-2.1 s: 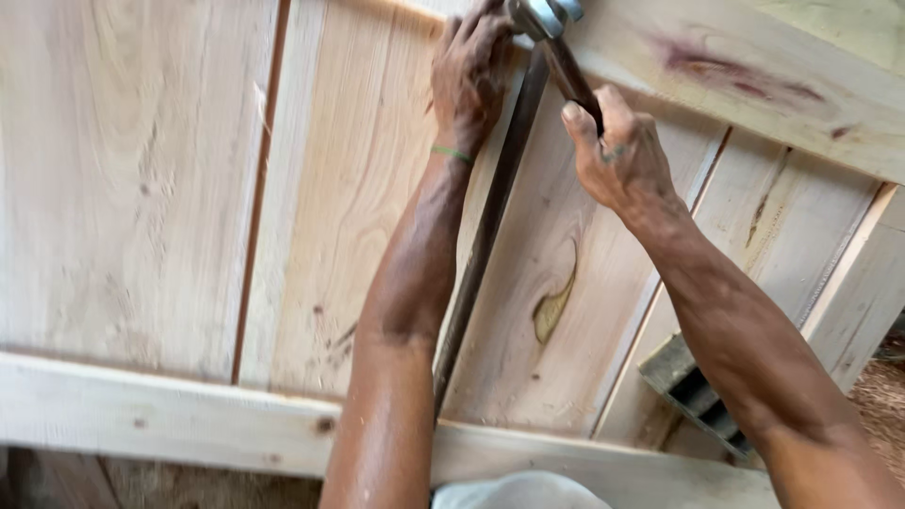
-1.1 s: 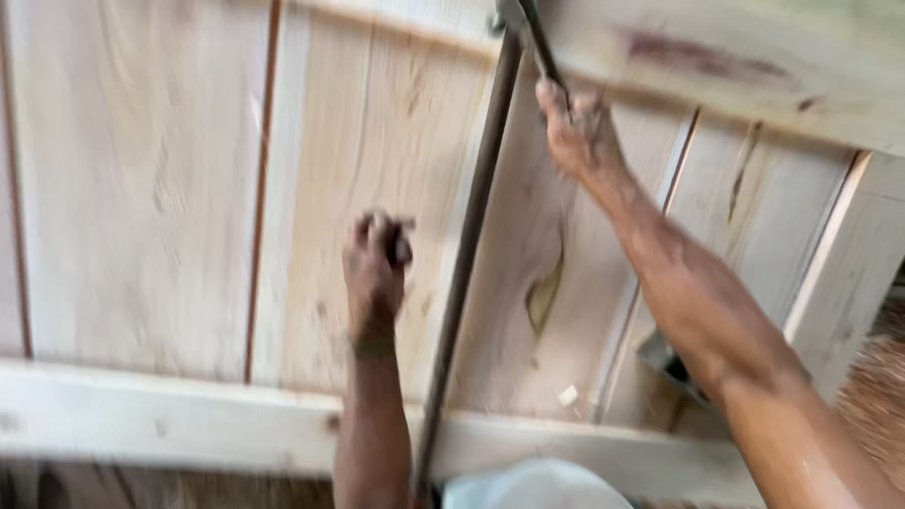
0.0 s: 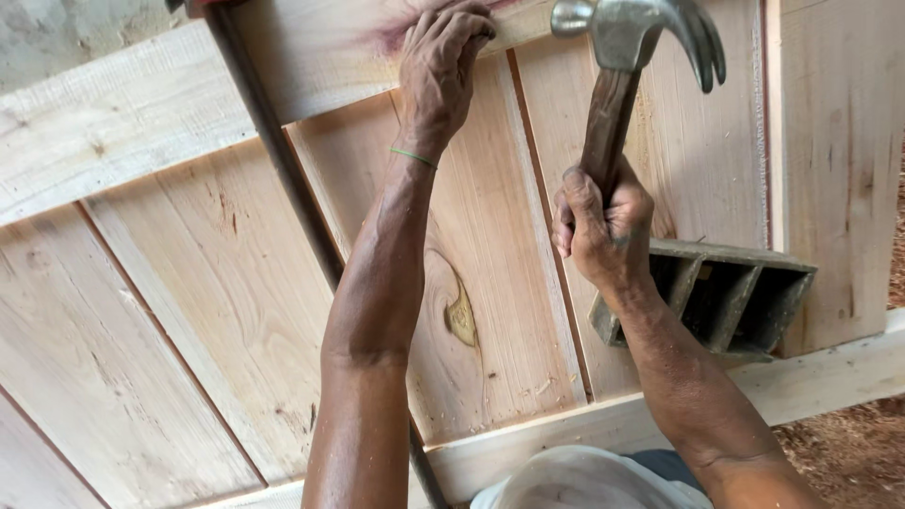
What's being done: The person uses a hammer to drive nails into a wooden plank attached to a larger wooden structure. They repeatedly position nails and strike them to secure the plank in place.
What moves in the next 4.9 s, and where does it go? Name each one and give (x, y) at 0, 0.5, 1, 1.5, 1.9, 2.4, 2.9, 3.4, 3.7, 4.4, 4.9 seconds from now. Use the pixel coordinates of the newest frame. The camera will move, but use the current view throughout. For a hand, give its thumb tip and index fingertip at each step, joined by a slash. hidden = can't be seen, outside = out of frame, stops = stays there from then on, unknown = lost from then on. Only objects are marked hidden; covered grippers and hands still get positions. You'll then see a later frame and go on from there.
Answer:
claw hammer with wooden handle: (611, 113) (552, 91) (732, 159) (518, 80) (536, 81) (497, 176) (486, 167) (450, 156) (491, 153) (411, 125) (398, 107)
left hand: (484, 31)/(484, 32) (482, 39)/(485, 36) (418, 109)/(415, 76) (429, 257)/(426, 248) (427, 252)/(426, 223) (446, 246)/(448, 225) (438, 263)/(435, 239) (449, 241)/(445, 237) (348, 132)/(347, 120) (323, 96)/(314, 78) (337, 97)/(317, 72)
right hand: (574, 185)/(568, 192) (543, 164)/(543, 172) (605, 155)/(577, 152) (518, 127)/(526, 151) (515, 155)/(529, 161) (469, 253)/(478, 234) (470, 244)/(468, 231) (454, 227)/(462, 220) (478, 222)/(489, 218) (433, 198)/(453, 190) (390, 155)/(419, 144)

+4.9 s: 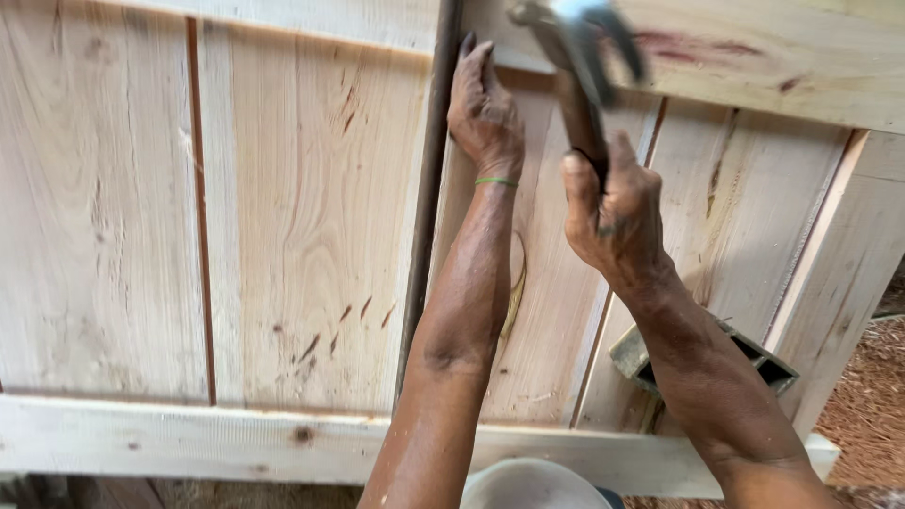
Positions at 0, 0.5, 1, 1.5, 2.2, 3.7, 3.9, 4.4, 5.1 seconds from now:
claw hammer with wooden handle: (580, 102) (533, 85) (595, 60) (559, 350) (690, 495) (635, 468) (673, 497) (638, 485) (701, 500)
left hand: (484, 66)/(483, 35) (473, 307)/(472, 283) (470, 358)/(468, 341) (453, 402)/(461, 390) (576, 417)/(581, 415) (523, 415)/(524, 399) (504, 429)/(498, 410) (503, 428)/(500, 430) (673, 418)/(677, 415)
right hand: (558, 138)/(566, 142) (536, 116)/(557, 114) (571, 111)/(569, 136) (568, 381)/(572, 382) outside (644, 504)/(646, 495) outside/(658, 493) outside/(651, 497) outside

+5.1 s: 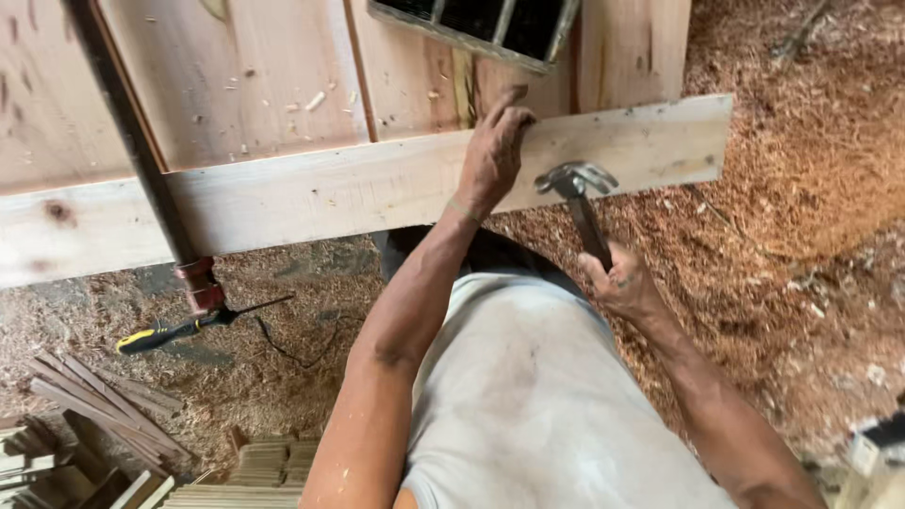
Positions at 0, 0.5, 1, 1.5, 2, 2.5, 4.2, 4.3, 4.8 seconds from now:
claw hammer with wooden handle: (584, 219) (593, 189) (573, 168) (588, 148) (597, 183) (571, 195) outside outside outside
three-compartment wooden nail box: (478, 21) (478, 21) (478, 21) (378, 27) (246, 14) (274, 8) (296, 106) stops
left hand: (517, 121)/(523, 118) (527, 120)/(531, 113) (485, 80)/(478, 61) (380, 65)/(364, 58) (180, 62)/(170, 40) (255, 79)/(257, 88) outside outside outside
right hand: (586, 255)/(595, 271) (587, 216)/(589, 225) (583, 195)/(586, 197) (591, 187)/(589, 202) (589, 219)/(590, 234) (564, 225)/(565, 250) outside outside outside

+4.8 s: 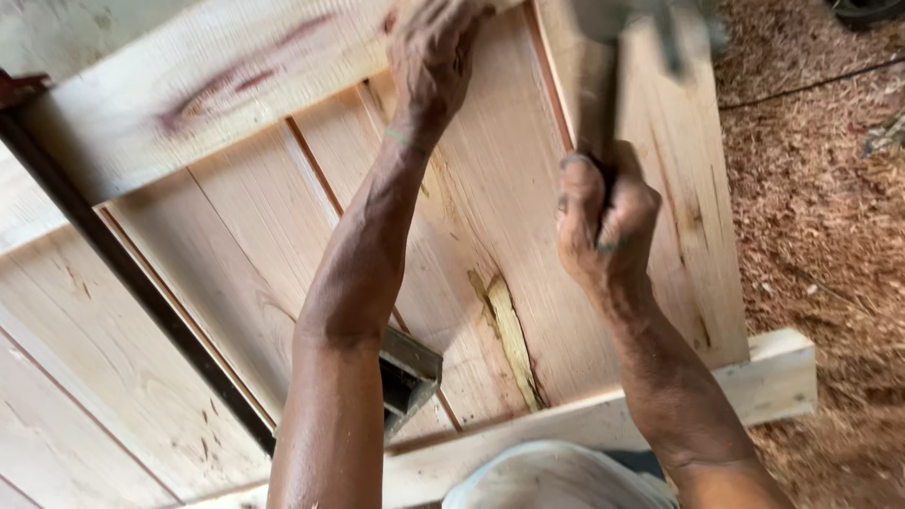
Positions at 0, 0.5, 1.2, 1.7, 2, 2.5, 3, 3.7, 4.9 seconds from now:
claw hammer with wooden handle: (598, 85) (603, 96) (607, 88) (548, 15) (509, 46) (352, 114) (332, 111) (354, 54) (441, 221)
left hand: (486, 7)/(480, 7) (460, 0)/outside (271, 193)/(267, 182) (290, 84)/(290, 71) (334, 50)/(337, 42) (332, 54)/(333, 41) (327, 55)/(337, 27) (290, 431)/(270, 404) (308, 503)/(317, 493)
right hand: (563, 151)/(563, 155) (580, 128)/(557, 160) (559, 120)/(552, 148) (566, 83)/(568, 107) (527, 108)/(554, 136) (421, 137)/(449, 143) (416, 148)/(448, 143) (425, 102)/(449, 115) (585, 366)/(594, 352)

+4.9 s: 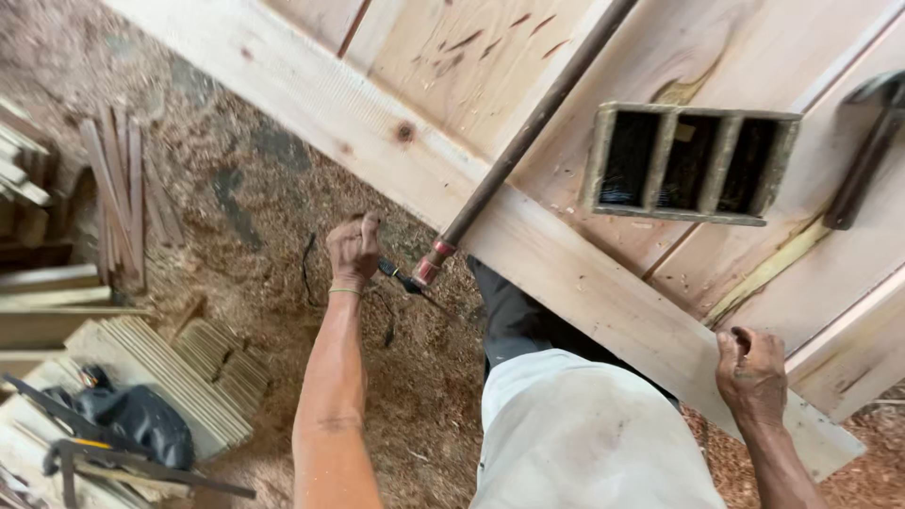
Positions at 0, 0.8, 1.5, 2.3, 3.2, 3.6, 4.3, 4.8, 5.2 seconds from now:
long pipe clamp with red jaws: (544, 113) (544, 113) (544, 113) (589, 31) (820, 122) (792, 57) (885, 302) (827, 482) (734, 441)
yellow and black screwdriver: (392, 271) (424, 305) (415, 290) hidden (710, 426) hidden hidden hidden hidden
left hand: (375, 205)/(378, 208) (426, 298)/(440, 315) (442, 271)/(463, 274) (458, 267)/(455, 253) (787, 303)/(758, 316) outside/(850, 7) outside (856, 498)/(846, 492) (768, 498)/(767, 475)
right hand: (723, 341)/(737, 339) (717, 326)/(735, 323) (715, 331)/(729, 330) (622, 323)/(629, 331) (792, 382)/(737, 374) (775, 396)/(754, 358) outside/(701, 494) outside outside

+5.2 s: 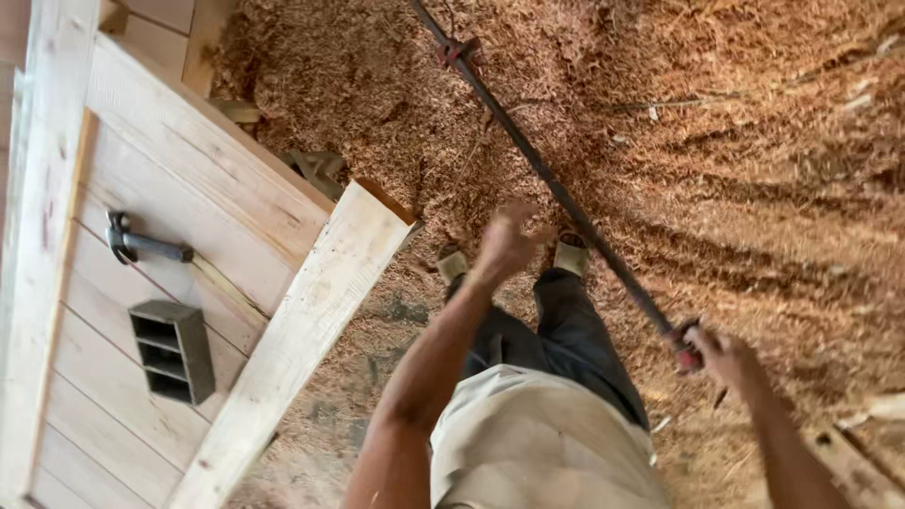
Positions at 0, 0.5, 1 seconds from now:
long pipe clamp with red jaws: (537, 167) (484, 98) (317, 48)
left hand: (521, 201)/(515, 182) (355, 196)/(338, 185) (369, 200)/(325, 186)
right hand: (687, 332)/(678, 341) (619, 237)/(619, 222) (380, 100)/(386, 86)

